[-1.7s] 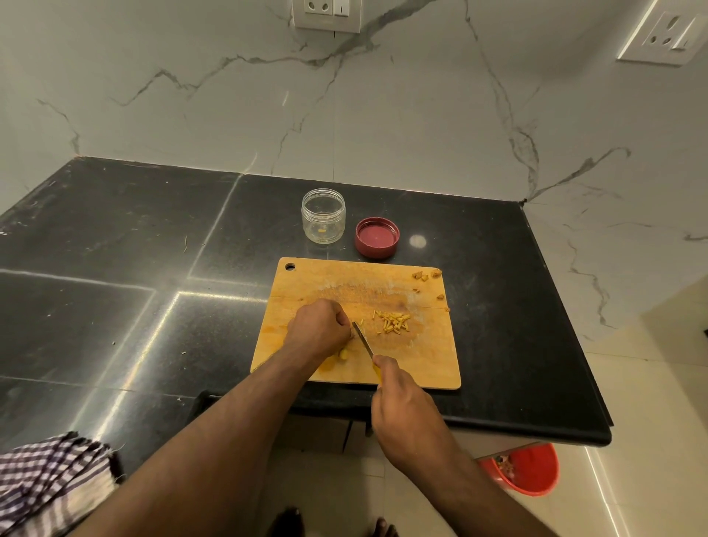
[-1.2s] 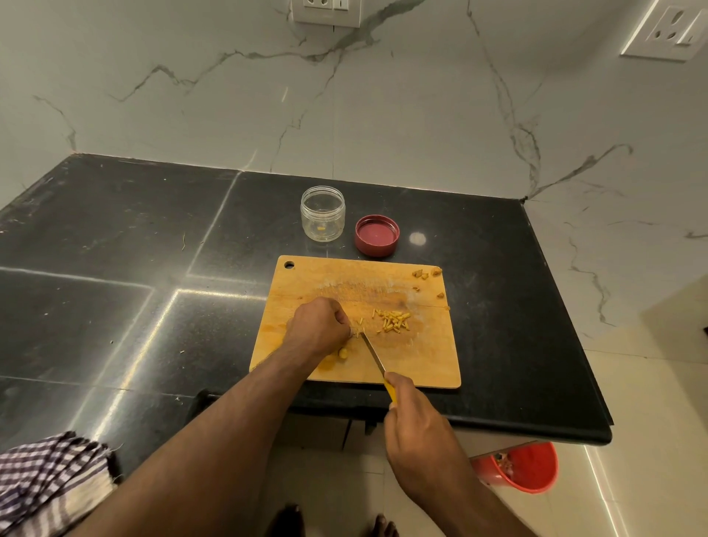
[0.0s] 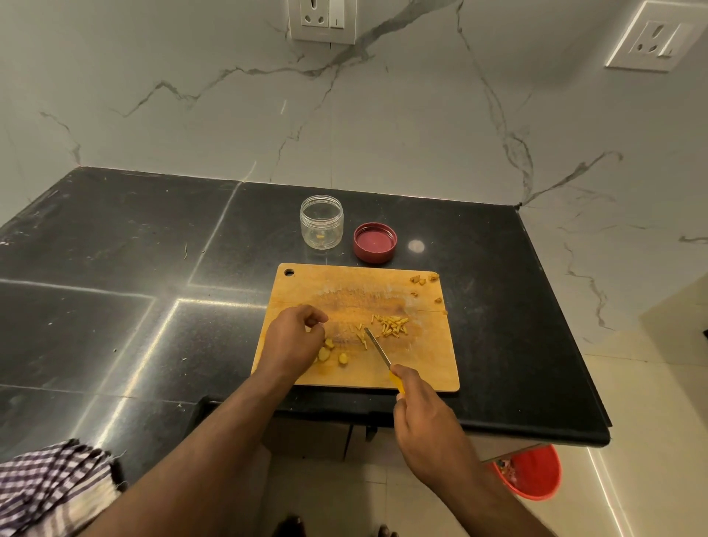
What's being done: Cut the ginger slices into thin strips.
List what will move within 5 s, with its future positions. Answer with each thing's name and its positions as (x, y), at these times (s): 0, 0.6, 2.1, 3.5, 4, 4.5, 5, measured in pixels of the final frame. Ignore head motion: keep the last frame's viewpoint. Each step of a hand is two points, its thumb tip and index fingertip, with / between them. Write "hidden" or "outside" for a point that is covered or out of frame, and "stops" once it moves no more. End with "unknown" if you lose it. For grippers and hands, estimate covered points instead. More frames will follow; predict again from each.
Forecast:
yellow-handled knife: (389, 367) (395, 354) (414, 372) (393, 369) (386, 361) (374, 357) (387, 360)
left hand: (317, 324)/(325, 317) (352, 331)/(362, 310) (302, 326)/(306, 313) (351, 324)/(351, 319) (351, 329)/(347, 320) stops
right hand: (397, 392)/(390, 362) (404, 379)/(396, 350) (422, 398)/(414, 366) (402, 393)/(394, 365) (391, 383)/(387, 348) (378, 384)/(374, 346) (390, 390)/(387, 352)

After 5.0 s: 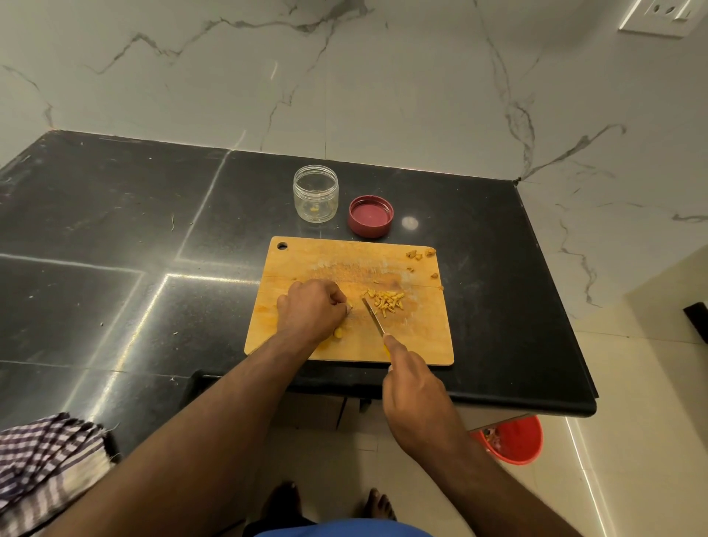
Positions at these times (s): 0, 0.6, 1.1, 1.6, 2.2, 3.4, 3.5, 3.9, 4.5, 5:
yellow-handled knife: (384, 334) (365, 327) (372, 333) (388, 335) (371, 330) (362, 325) (363, 328) (374, 334) (365, 335) (364, 330)
right hand: (386, 364)/(383, 326) (374, 360)/(367, 319) (378, 361)/(373, 322) (391, 363)/(386, 326) (378, 356)/(373, 320) (369, 354)/(363, 316) (371, 358)/(363, 320) (379, 361)/(373, 323) (371, 364)/(366, 326) (370, 358)/(366, 318)

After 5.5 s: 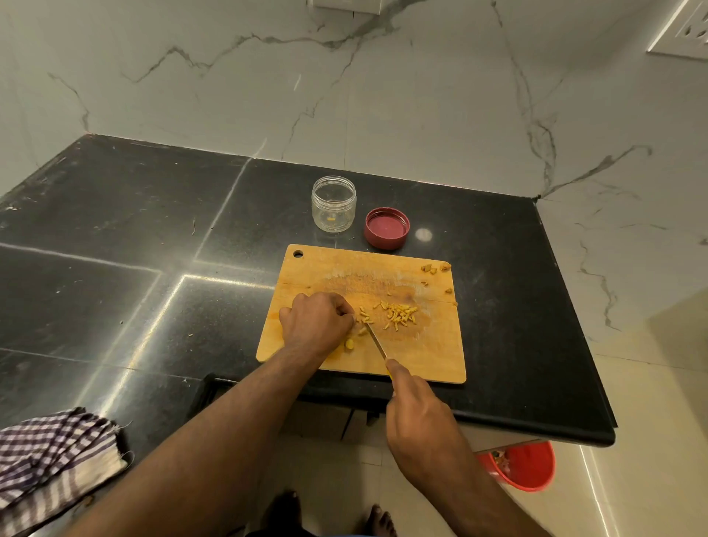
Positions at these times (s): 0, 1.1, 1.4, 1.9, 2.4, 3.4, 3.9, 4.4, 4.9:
yellow-handled knife: (386, 359) (376, 342) (372, 340) (396, 351) (405, 353) (392, 357) (391, 360) (406, 356) (404, 352)
ginger slice: hidden hidden hidden hidden hidden (314, 324) (312, 323) (361, 311) (364, 314)
left hand: (350, 309)/(350, 311) (348, 309)/(348, 311) (348, 308)/(348, 311) (337, 305)/(342, 300) (316, 306)/(323, 300) (305, 307)/(314, 298) (314, 319)/(309, 316) (365, 313)/(362, 299) (361, 317)/(358, 305)
right hand: (389, 391)/(384, 348) (382, 369)/(378, 331) (377, 364)/(372, 329) (399, 375)/(394, 338) (412, 381)/(404, 347) (397, 382)/(391, 346) (399, 385)/(393, 349) (413, 380)/(406, 347) (409, 374)/(404, 340)

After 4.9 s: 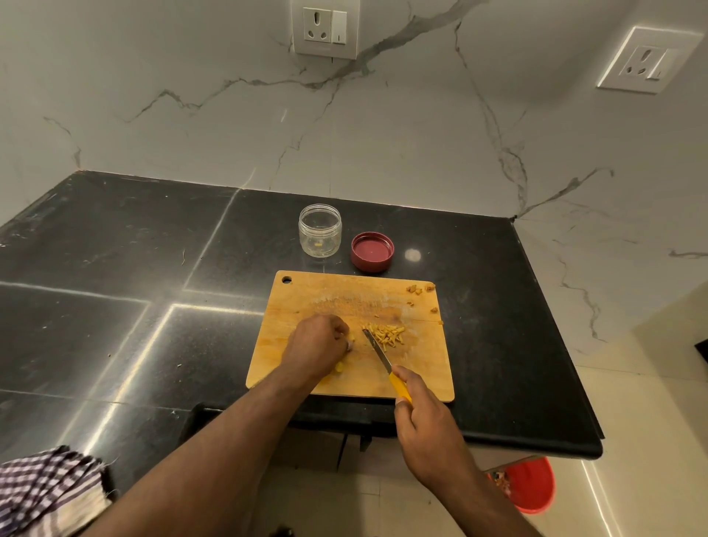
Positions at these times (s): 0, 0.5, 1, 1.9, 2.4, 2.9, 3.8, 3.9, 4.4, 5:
yellow-handled knife: (391, 372) (372, 363) (366, 366) (365, 367) (369, 364) (377, 359) (376, 373) (375, 370) (361, 359) (364, 361)
right hand: (396, 394)/(390, 361) (377, 386)/(373, 348) (369, 399)/(366, 360) (366, 396)/(364, 360) (371, 389)/(369, 354) (379, 385)/(377, 349) (379, 400)/(376, 361) (378, 395)/(376, 356) (366, 386)/(361, 351) (368, 388)/(365, 351)

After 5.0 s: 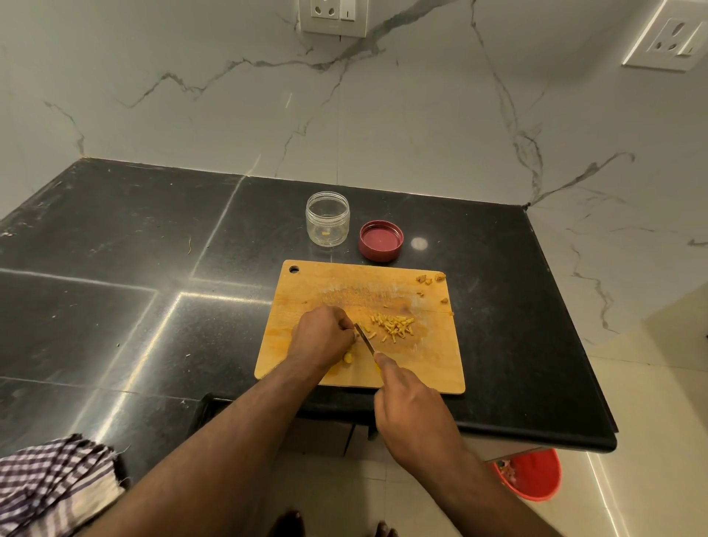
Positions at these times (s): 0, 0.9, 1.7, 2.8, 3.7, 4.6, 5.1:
yellow-handled knife: (374, 353) (371, 352) (370, 353) (378, 363) (397, 361) (412, 356) (405, 352)
left hand: (350, 331)/(352, 331) (347, 332)/(351, 333) (345, 331)/(350, 333) (346, 327)/(349, 330) (308, 329)/(310, 317) stops
right hand: (378, 380)/(375, 343) (376, 380)/(371, 341) (372, 378)/(369, 342) (387, 386)/(378, 352) (402, 387)/(397, 352) (412, 387)/(406, 348) (412, 384)/(404, 347)

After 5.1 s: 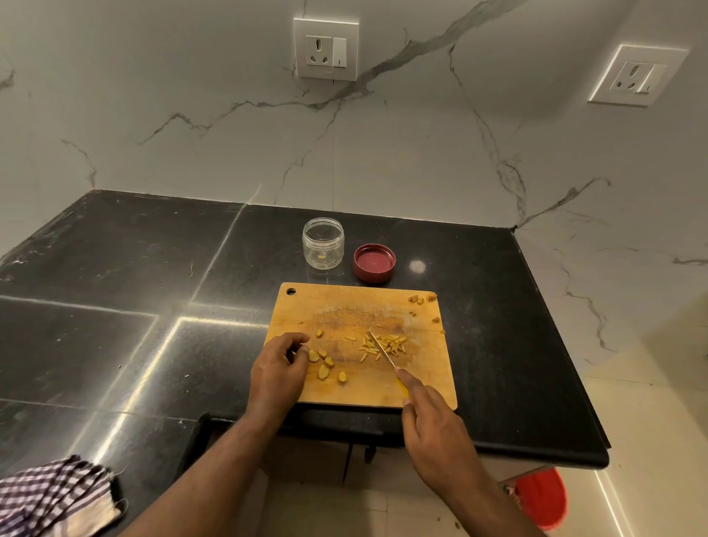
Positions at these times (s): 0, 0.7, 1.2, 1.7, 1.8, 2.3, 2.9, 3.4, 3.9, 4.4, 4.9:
yellow-handled knife: (396, 369) (433, 373) (450, 376) (439, 362) (445, 360) (459, 367) (465, 375) (529, 382) (593, 370) (576, 344) (501, 367)
pile of thin ginger strips: (384, 345) (399, 343) (399, 343) (399, 343) (399, 343) (399, 343) (399, 343) (399, 343) (399, 343) (399, 343) hidden
left hand: (305, 349)/(307, 334) (370, 339)/(386, 316) (362, 346)/(368, 330) (356, 344)/(362, 336) (394, 346)/(400, 349) (441, 337)/(447, 345) (431, 321)/(442, 328) (471, 248)/(485, 249) (457, 339)/(456, 313) (471, 340)/(488, 322) (444, 335)/(460, 333)
right hand: (403, 400)/(395, 363) (444, 403)/(435, 367) (457, 406)/(451, 368) (456, 392)/(446, 362) (458, 390)/(451, 358) (470, 401)/(468, 364) (477, 408)/(474, 370) (537, 416)/(539, 378) (599, 406)/(600, 372) (581, 380)/(581, 347) (507, 413)/(507, 364)

